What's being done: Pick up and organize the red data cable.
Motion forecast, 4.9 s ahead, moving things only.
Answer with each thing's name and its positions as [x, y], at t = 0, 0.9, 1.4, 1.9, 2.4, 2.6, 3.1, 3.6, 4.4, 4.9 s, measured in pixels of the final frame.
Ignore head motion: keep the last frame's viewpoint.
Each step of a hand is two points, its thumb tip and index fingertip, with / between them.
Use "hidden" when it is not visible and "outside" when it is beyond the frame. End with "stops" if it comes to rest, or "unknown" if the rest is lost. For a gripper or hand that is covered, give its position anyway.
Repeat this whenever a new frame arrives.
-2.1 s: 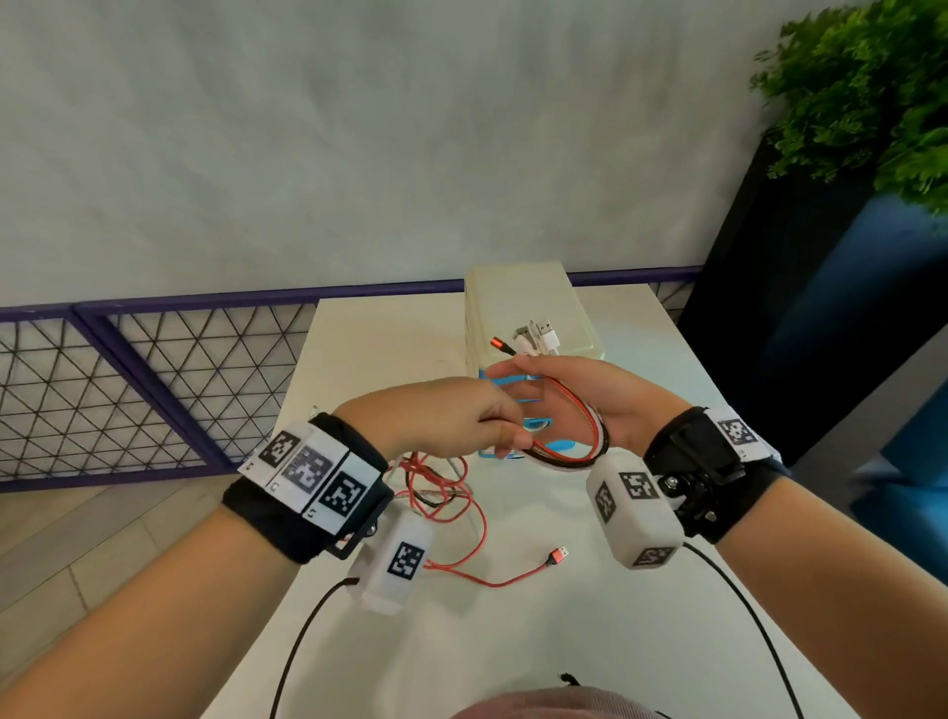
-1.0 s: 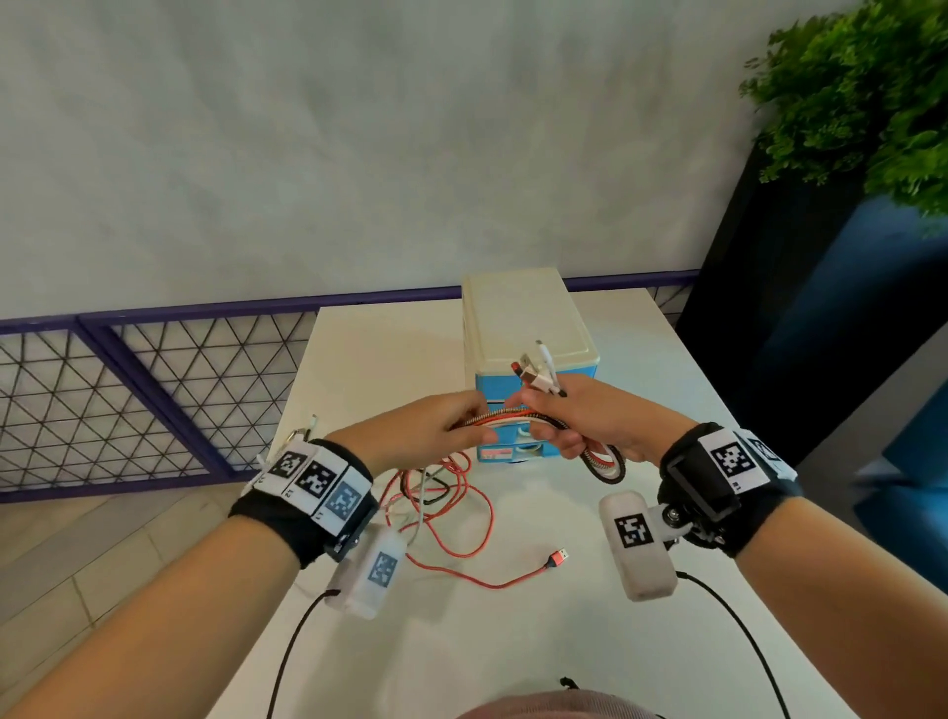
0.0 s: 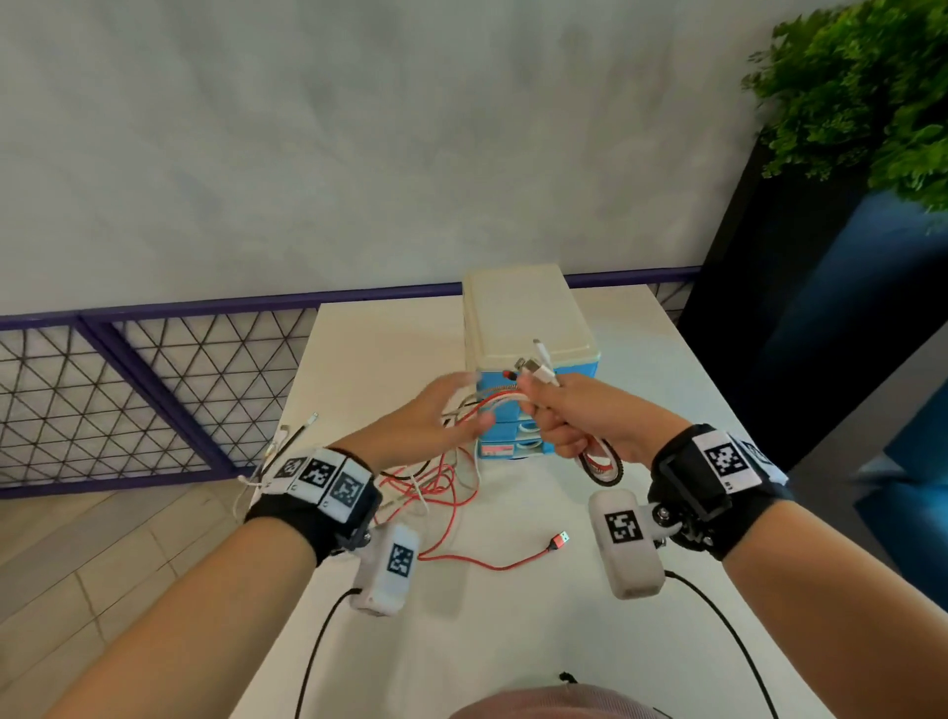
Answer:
bundle of red, white and black data cables: [521, 400] [535, 411] [535, 393] [552, 376] [588, 370] [590, 367] [604, 365] [613, 357] [533, 394] [570, 387]
left hand: [491, 419]/[483, 385] [505, 413]/[495, 417] [530, 418]/[529, 391] [552, 447]/[545, 476] [483, 485]/[477, 491] [466, 487]/[452, 490] [421, 453]/[425, 461] [403, 485]/[398, 475] [542, 386]/[561, 461] [503, 417]/[511, 479]
right hand: [516, 373]/[527, 409] [517, 372]/[515, 388] [502, 345]/[499, 378] [571, 293]/[556, 323] [637, 263]/[617, 289] [639, 253]/[613, 286] [653, 251]/[632, 288] [674, 241]/[650, 281] [554, 288]/[537, 322] [620, 282]/[597, 314]

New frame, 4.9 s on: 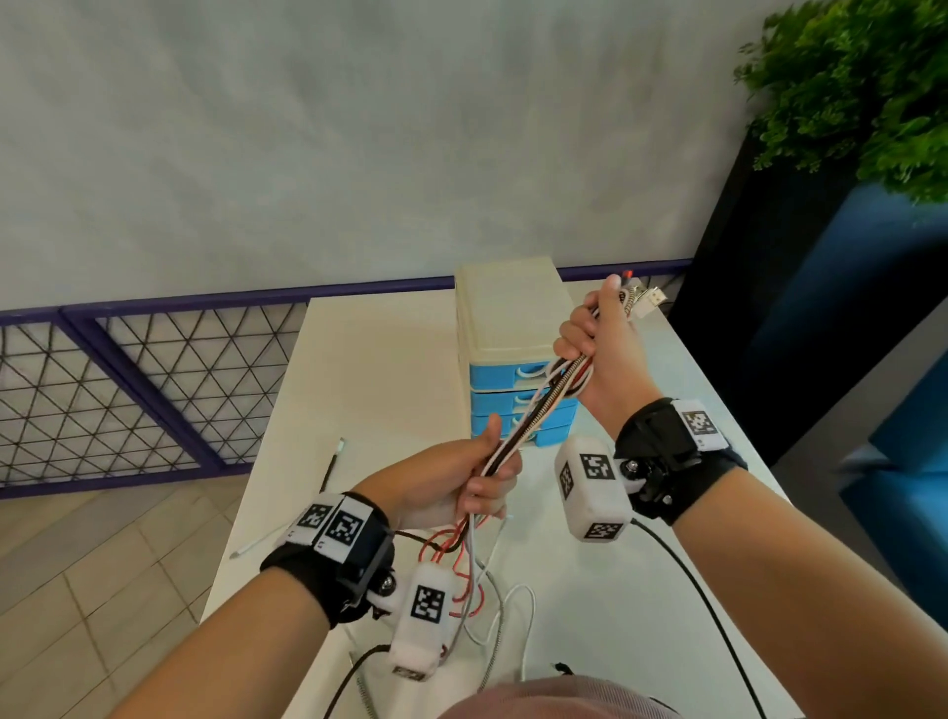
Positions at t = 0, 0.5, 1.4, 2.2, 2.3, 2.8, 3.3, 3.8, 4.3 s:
bundle of red, white and black data cables: [564, 379] [569, 396] [543, 453] [600, 375] [608, 372] [570, 394] [580, 387] [535, 429] [546, 431]
left hand: [498, 410]/[505, 472] [526, 445]/[502, 463] [527, 451]/[497, 389] [399, 466]/[402, 465] [390, 471]/[389, 473] [452, 405]/[439, 344] [475, 384]/[470, 419] [536, 392]/[534, 415] [551, 406]/[541, 413]
right hand: [613, 274]/[590, 306] [546, 305]/[546, 335] [483, 387]/[489, 441] [561, 336]/[546, 339] [577, 324]/[559, 325] [518, 365]/[536, 379] [535, 367]/[521, 362] [517, 349]/[484, 406] [503, 382]/[500, 402]

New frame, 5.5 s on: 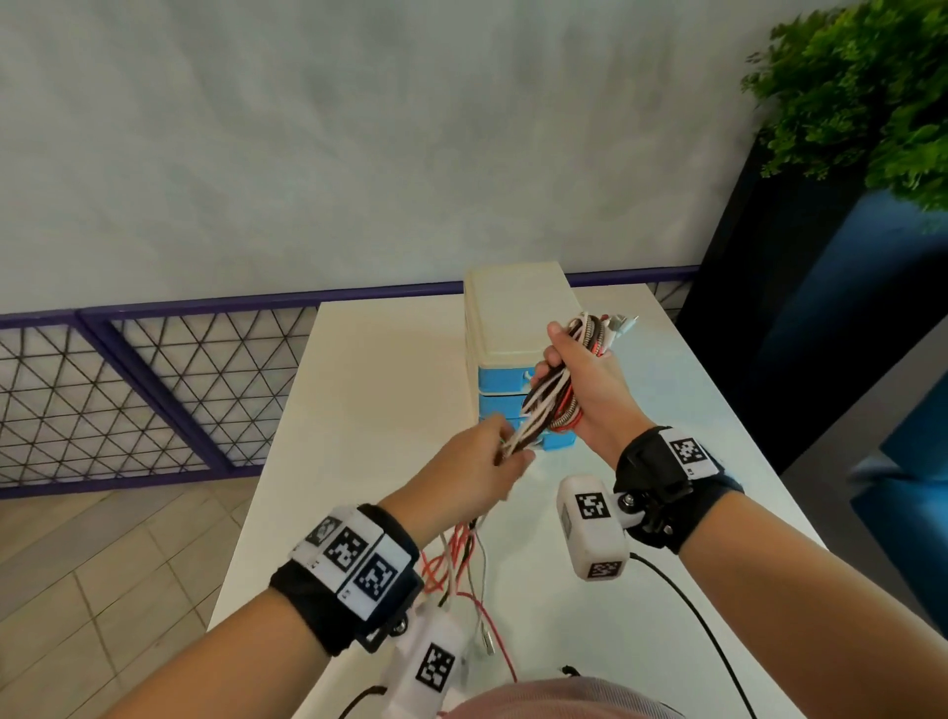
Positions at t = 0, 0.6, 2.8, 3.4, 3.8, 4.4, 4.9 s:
bundle of red, white and black data cables: [555, 394] [563, 391] [579, 380] [574, 381] [574, 383] [605, 371] [584, 383]
left hand: [536, 448]/[526, 450] [543, 440]/[551, 396] [464, 510]/[514, 483] [430, 478]/[449, 471] [494, 479]/[485, 498] [456, 488]/[442, 486] [485, 447]/[503, 448]
right hand: [548, 327]/[559, 347] [554, 326]/[552, 338] [591, 274]/[585, 304] [572, 286]/[572, 311] [579, 283]/[578, 307] [635, 275]/[629, 300] [602, 288]/[599, 314]

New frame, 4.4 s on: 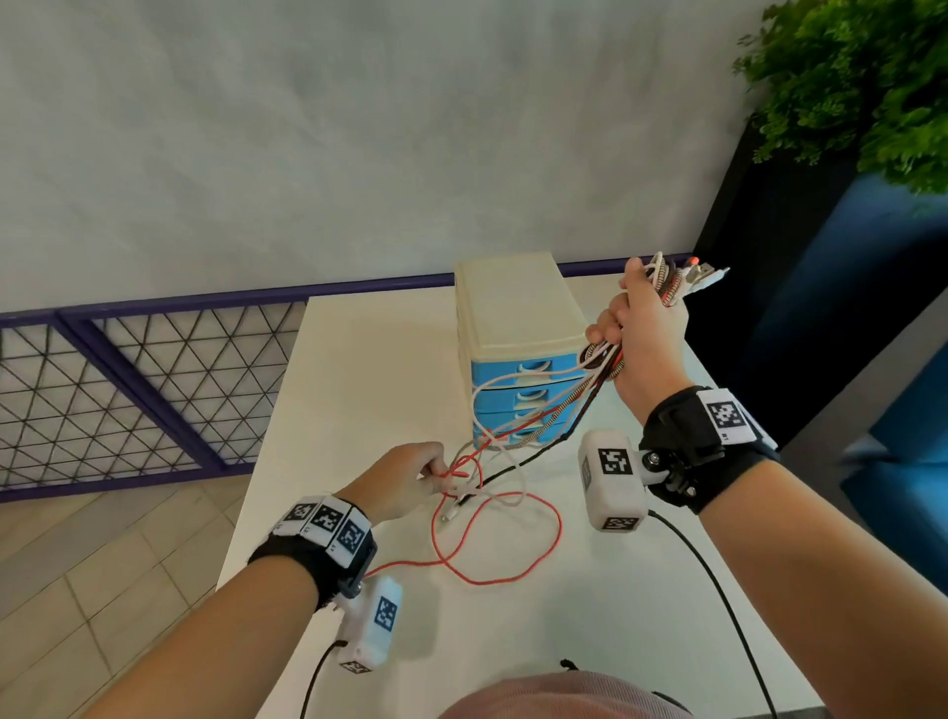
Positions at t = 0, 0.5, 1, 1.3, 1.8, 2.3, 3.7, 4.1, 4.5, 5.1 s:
bundle of red, white and black data cables: [600, 363] [579, 376] [582, 374] [587, 367] [576, 366] [547, 374] [579, 398] [541, 421] [536, 427] [540, 431]
left hand: [452, 484]/[437, 483] [480, 442]/[499, 443] [489, 456]/[490, 452] [451, 467]/[446, 469] [417, 412]/[429, 412] [532, 369]/[538, 445] [512, 429]/[503, 444] [510, 406]/[504, 406] [497, 392]/[498, 378] [547, 490]/[519, 384]
right hand: [629, 264]/[624, 291] [596, 279]/[593, 306] [600, 275]/[591, 301] [611, 266]/[602, 293] [583, 262]/[580, 289] [559, 272]/[556, 303] [540, 321]/[551, 340] [507, 375]/[497, 398] [504, 380]/[478, 404] [499, 418]/[499, 415]

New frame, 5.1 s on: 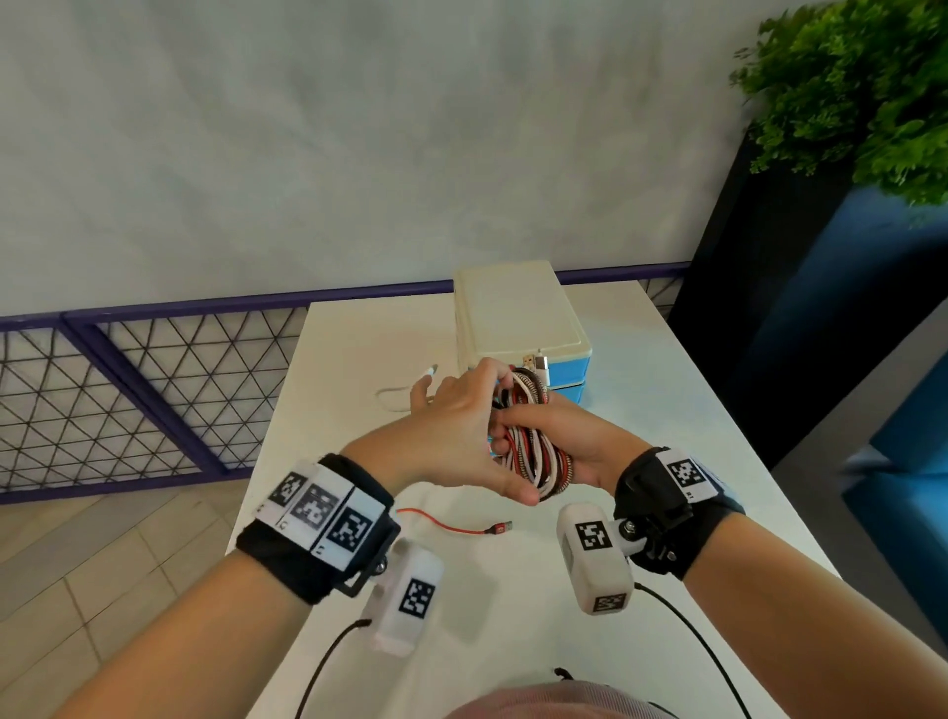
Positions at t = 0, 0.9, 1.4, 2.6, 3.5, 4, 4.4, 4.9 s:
bundle of red, white and black data cables: [533, 437] [565, 412] [562, 417] [565, 407] [534, 422] [542, 423] [554, 399] [568, 401]
left hand: [539, 496]/[513, 390] [466, 428]/[459, 457] [463, 397]/[474, 452] [477, 423]/[475, 447] [538, 423]/[535, 400] [528, 444]/[528, 407] [545, 438]/[510, 450] [496, 447]/[502, 491]
right hand: [493, 424]/[493, 421] [527, 397]/[522, 386] [520, 409]/[527, 412] [527, 382]/[527, 383] [535, 348]/[489, 386] [496, 394]/[498, 409] [528, 357]/[542, 366] [549, 351]/[555, 359]

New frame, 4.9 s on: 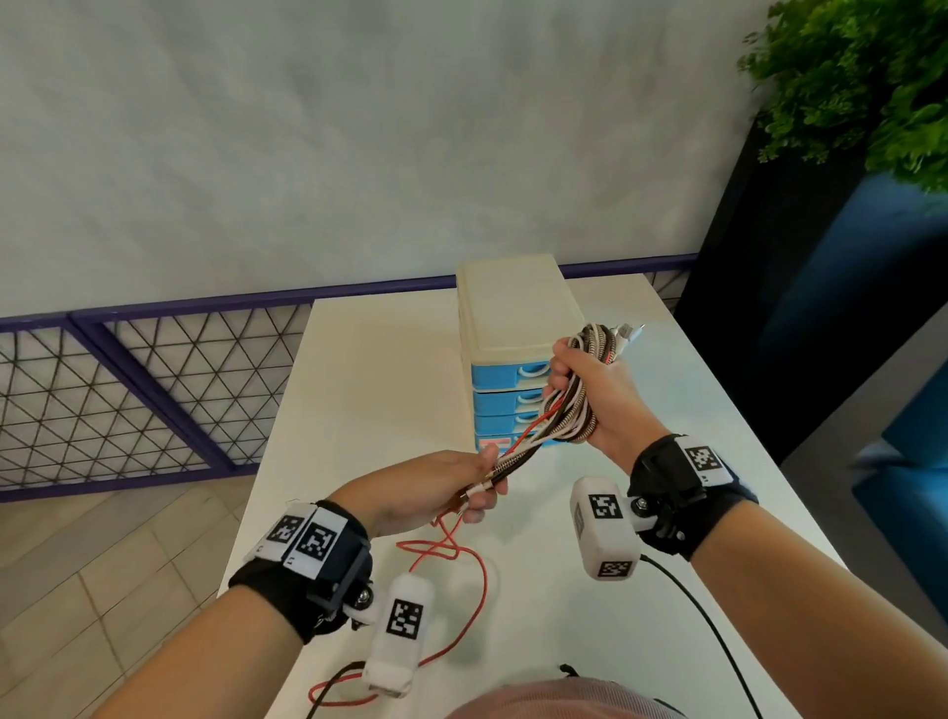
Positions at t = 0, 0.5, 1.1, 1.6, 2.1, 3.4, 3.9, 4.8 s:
bundle of red, white and black data cables: [572, 397] [530, 447] [531, 459] [532, 463] [553, 436] [544, 417] [548, 404] [586, 391]
left hand: [499, 445]/[506, 489] [501, 444]/[487, 443] [504, 464]/[492, 441] [512, 475]/[488, 404] [469, 408]/[471, 437] [470, 353]/[471, 351] [539, 399]/[541, 414] [491, 491]/[493, 512]
right hand: [553, 347]/[559, 355] [488, 415]/[486, 431] [480, 453]/[472, 445] [484, 460]/[475, 451] [513, 423]/[516, 421] [503, 414]/[507, 399] [514, 384]/[514, 384] [556, 369]/[556, 370]

